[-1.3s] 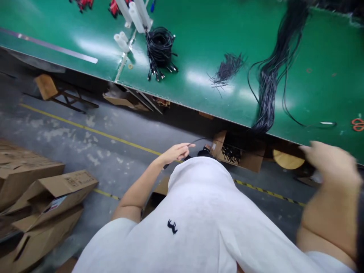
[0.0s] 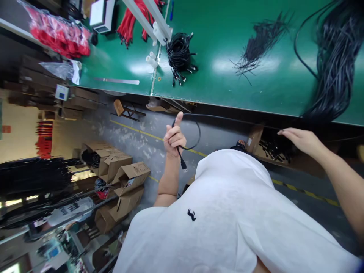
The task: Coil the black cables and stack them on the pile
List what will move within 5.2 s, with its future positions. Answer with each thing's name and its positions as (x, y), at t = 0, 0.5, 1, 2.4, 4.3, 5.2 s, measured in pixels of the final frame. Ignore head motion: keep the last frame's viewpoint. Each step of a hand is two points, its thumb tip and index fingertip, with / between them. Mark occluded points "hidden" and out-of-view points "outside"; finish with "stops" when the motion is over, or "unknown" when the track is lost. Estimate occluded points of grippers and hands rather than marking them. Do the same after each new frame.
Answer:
black cable: (192, 129) (228, 141) (200, 129) (209, 129) (193, 135) (207, 143)
left hand: (172, 122)/(181, 116) (223, 146)/(229, 155) (193, 123)/(199, 116) (201, 118)/(210, 116) (181, 125)/(185, 114) (187, 128)/(196, 120)
right hand: (277, 136)/(273, 139) (247, 129)/(243, 134) (252, 158)/(251, 157) (251, 163)/(246, 166) (276, 151)/(273, 153) (276, 139)/(273, 139)

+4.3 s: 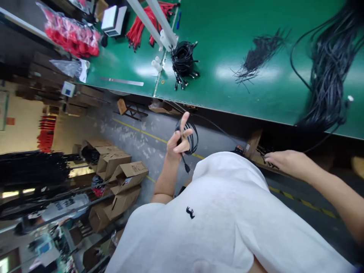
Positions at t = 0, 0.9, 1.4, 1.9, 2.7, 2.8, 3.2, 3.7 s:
black cable: (191, 136) (204, 145) (199, 142) (208, 168) (204, 146) (208, 142) (217, 120) (214, 119)
left hand: (179, 127)/(184, 116) (185, 130)/(194, 122) (214, 148)/(220, 148) (210, 183)/(212, 186) (210, 148)/(208, 154) (211, 144)/(212, 151) (223, 120)/(222, 132) (222, 121)/(220, 128)
right hand: (270, 156)/(268, 158) (272, 144)/(270, 144) (238, 157)/(233, 156) (214, 161)/(207, 162) (209, 148)/(207, 145) (210, 146)/(207, 142) (226, 121)/(216, 125) (265, 67)/(264, 72)

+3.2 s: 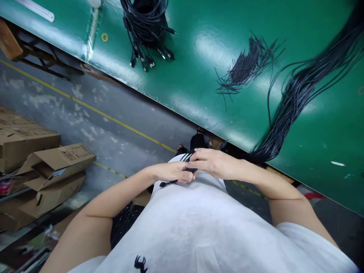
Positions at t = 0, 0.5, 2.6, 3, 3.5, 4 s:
black cable: (188, 162) (184, 139) (176, 143) (180, 144) (178, 141) (175, 156)
left hand: (195, 175)/(192, 178) (193, 148)/(190, 152) (171, 143)/(178, 131) (175, 143)/(182, 142) (182, 139)/(187, 130) (180, 141)/(178, 143)
right hand: (198, 167)/(186, 166) (248, 87)/(245, 90) (175, 145)/(179, 145) (178, 143)/(180, 148) (180, 144)/(179, 144) (178, 146)/(181, 143)

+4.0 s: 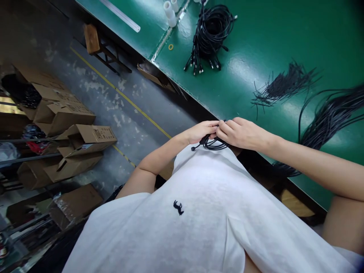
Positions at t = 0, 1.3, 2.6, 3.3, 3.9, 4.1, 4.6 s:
black cable: (214, 141) (226, 114) (232, 114) (244, 145) (247, 150) (268, 132) (261, 123)
left hand: (226, 128)/(221, 131) (224, 117)/(226, 109) (234, 121)/(228, 125) (256, 140)/(245, 138) (259, 140)/(245, 134) (275, 129)/(257, 131) (251, 108)/(246, 117)
right hand: (221, 132)/(219, 133) (230, 115)/(231, 116) (232, 124)/(226, 131) (249, 127)/(246, 124) (248, 131)/(236, 124) (268, 128)/(265, 116) (278, 124)/(287, 96)

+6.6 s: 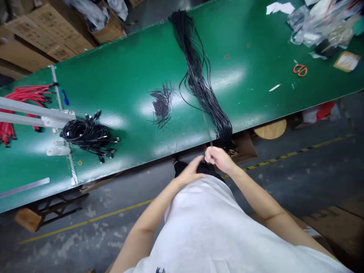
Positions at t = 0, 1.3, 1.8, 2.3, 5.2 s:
black cable: (209, 141) hidden (219, 187) (197, 174) (163, 179)

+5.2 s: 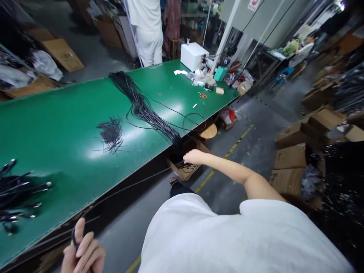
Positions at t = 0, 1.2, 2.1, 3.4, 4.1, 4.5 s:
black cable: (117, 193) (118, 223) (100, 223) (100, 220) (130, 214) (109, 221)
left hand: (80, 240)/(88, 217) (94, 217)/(107, 205) (58, 238)/(75, 217) (82, 230)/(99, 222) (88, 232)/(102, 224) (116, 207)/(129, 204)
right hand: (182, 165)/(184, 164) (169, 197)/(172, 198) (169, 176)/(173, 177) (174, 201)/(181, 196) (166, 152)/(167, 153) (168, 208)/(175, 200)

